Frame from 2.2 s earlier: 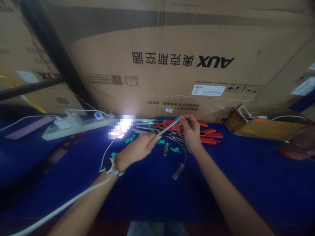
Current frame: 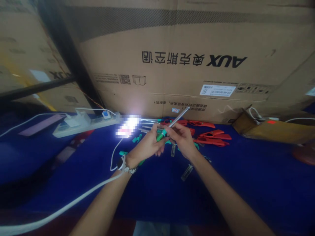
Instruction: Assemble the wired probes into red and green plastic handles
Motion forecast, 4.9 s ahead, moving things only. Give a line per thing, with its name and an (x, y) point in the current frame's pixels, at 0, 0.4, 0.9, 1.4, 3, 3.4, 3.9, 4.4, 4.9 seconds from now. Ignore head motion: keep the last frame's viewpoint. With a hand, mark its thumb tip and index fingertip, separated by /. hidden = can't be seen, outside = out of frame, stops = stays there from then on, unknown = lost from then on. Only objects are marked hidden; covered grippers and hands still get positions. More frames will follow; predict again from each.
green plastic handle with metal probe: (157, 139) (153, 146) (153, 144) (158, 131) (163, 132) (157, 129) (155, 129) (166, 140) (154, 150)
black and yellow screwdriver: (165, 137) (165, 137) (165, 137) (165, 137) (165, 137) (165, 137) (165, 137) (170, 127) (174, 119)
left hand: (170, 139)/(166, 130) (171, 147)/(166, 129) (153, 118)/(157, 129) (154, 115)/(159, 121) unknown
right hand: (164, 128)/(167, 132) (158, 134)/(159, 137) (155, 143)/(160, 144) (158, 142)/(157, 142) (160, 134)/(159, 138) (159, 141)/(160, 148) (178, 147)/(174, 150) (184, 161)/(192, 167) (170, 140)/(167, 132)

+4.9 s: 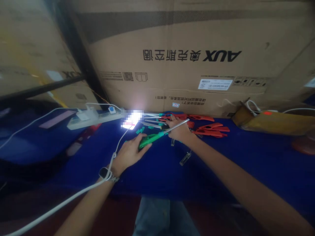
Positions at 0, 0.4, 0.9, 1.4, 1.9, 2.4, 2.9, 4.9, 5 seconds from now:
green plastic handle with metal probe: (155, 138) (156, 141) (167, 145) (166, 144) (166, 138) (167, 140) (167, 140) (172, 137) (171, 137)
black and yellow screwdriver: (173, 111) (176, 106) (176, 108) (161, 118) (178, 112) (167, 121) (167, 120) (156, 114) (156, 114)
left hand: (150, 145)/(148, 137) (150, 149)/(152, 141) (160, 148)/(160, 140) (144, 143)/(145, 136) (154, 138)/(156, 140) (141, 130)/(142, 131) (150, 138)/(151, 135) (157, 138)/(161, 133) (157, 138)/(161, 132)
right hand: (170, 131)/(167, 124) (174, 111)/(175, 105) (172, 107)/(176, 107) (156, 120)/(163, 118) (172, 113)/(179, 113) (161, 122)/(167, 121) (163, 120)/(169, 119) (151, 120)/(154, 113) (151, 120)/(154, 113)

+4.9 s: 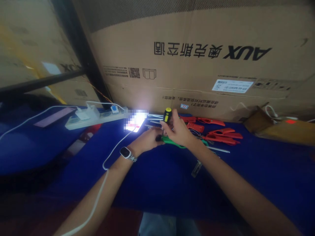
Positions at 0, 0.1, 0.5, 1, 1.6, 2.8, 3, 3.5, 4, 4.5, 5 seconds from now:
right hand: (160, 125)/(163, 117) (160, 125)/(163, 116) (161, 124)/(164, 117) (160, 126)/(162, 118) (159, 125)/(161, 118) (160, 126)/(158, 124) (157, 124)/(162, 124) (159, 126)/(161, 124) (158, 127)/(157, 123) (156, 124)/(162, 122) (156, 124)/(168, 122)

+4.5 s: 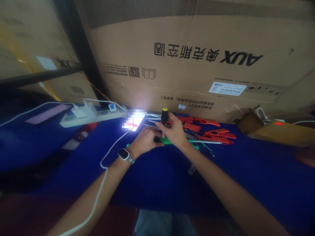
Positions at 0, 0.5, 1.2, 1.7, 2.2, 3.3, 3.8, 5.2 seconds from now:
black and yellow screwdriver: (164, 119) (166, 119) (163, 122) (162, 119) (163, 118) (157, 124) (162, 121) (170, 121)
left hand: (163, 146)/(163, 140) (163, 146)/(163, 140) (162, 145)/(161, 140) (162, 145)/(161, 140) (162, 145)/(161, 140) (162, 144)/(162, 135) (162, 134)/(158, 134) (167, 146)/(167, 141)
right hand: (156, 123)/(161, 121) (156, 123)/(167, 121) (159, 128)/(162, 124) (158, 125)/(160, 122) (158, 125)/(159, 121) (151, 130)/(162, 130) (154, 130)/(165, 128) (158, 123)/(168, 119)

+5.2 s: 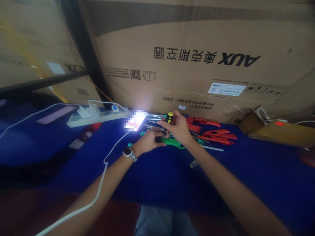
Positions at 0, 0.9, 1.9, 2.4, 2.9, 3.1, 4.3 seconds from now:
right hand: (157, 122)/(167, 119) (164, 113)/(159, 116) (170, 100)/(169, 116) (166, 105)/(167, 119) (165, 104)/(167, 119) (164, 103)/(165, 119) (165, 106)/(163, 113)

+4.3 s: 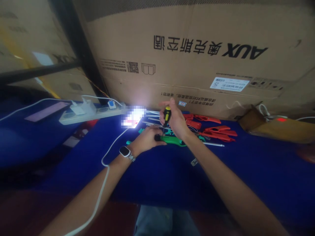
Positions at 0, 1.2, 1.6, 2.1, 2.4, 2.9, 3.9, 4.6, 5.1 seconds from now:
green plastic handle with metal probe: (178, 141) (178, 141) (179, 141) (179, 140) (179, 141) (179, 142) (179, 142) (175, 128) (168, 120)
black and yellow screwdriver: (166, 117) (162, 119) (170, 120) (167, 121) (169, 119) (167, 122) (170, 119) (189, 146) (163, 140)
left hand: (166, 145)/(164, 139) (167, 145)/(165, 139) (166, 145)/(163, 140) (167, 144)/(166, 139) (166, 145)/(163, 140) (166, 145)/(163, 140) (165, 145)/(165, 140) (160, 131)/(162, 121) (153, 123)/(154, 112)
right hand: (166, 101)/(163, 109) (164, 105)/(159, 110) (162, 107)/(170, 113) (163, 110)/(162, 115) (165, 107)/(169, 108) (162, 113)/(169, 113) (166, 110)/(167, 111) (178, 131)/(174, 133) (155, 142)/(159, 137)

